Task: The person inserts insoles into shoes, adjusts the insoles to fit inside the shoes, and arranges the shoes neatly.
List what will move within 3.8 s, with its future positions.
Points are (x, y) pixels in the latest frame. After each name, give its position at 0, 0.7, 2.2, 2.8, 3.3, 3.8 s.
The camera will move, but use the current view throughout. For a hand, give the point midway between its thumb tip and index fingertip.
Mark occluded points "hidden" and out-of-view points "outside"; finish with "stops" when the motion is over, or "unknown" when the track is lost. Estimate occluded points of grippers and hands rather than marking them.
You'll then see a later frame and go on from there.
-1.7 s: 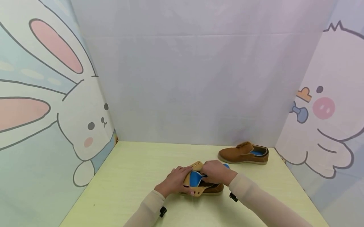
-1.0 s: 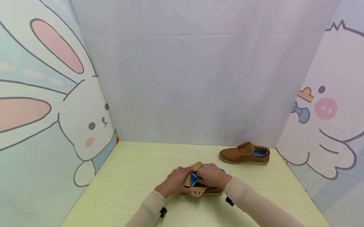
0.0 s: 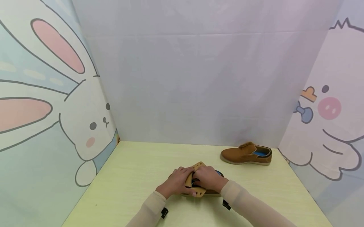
blue insole: (219, 173) hidden (199, 181) stops
right hand: (195, 186) (195, 187) (208, 185) (214, 187) stops

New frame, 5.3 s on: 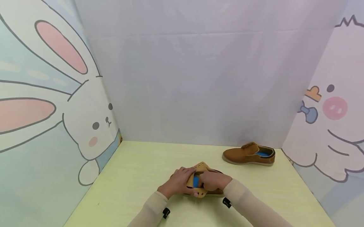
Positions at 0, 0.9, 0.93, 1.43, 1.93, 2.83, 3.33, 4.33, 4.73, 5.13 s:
blue insole: (197, 182) (198, 181) (198, 181) (200, 183) (201, 184) (210, 187) stops
right hand: (201, 192) (204, 184) (206, 184) (213, 185) (212, 184) (207, 169) (207, 169) (206, 177) (210, 179) (211, 181)

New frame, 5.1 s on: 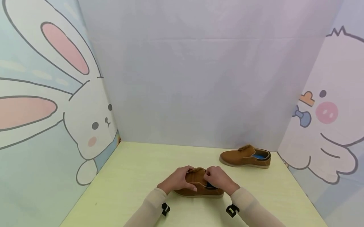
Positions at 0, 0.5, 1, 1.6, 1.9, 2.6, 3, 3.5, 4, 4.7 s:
brown leather shoe: (197, 185) (198, 185) (197, 185) (198, 185) (197, 185) (195, 184) (196, 184) (210, 177) (240, 177) (248, 176)
right hand: (208, 181) (206, 181) (205, 181) (201, 176) (203, 180) (204, 187) (205, 186) (222, 177) (252, 176) (261, 176)

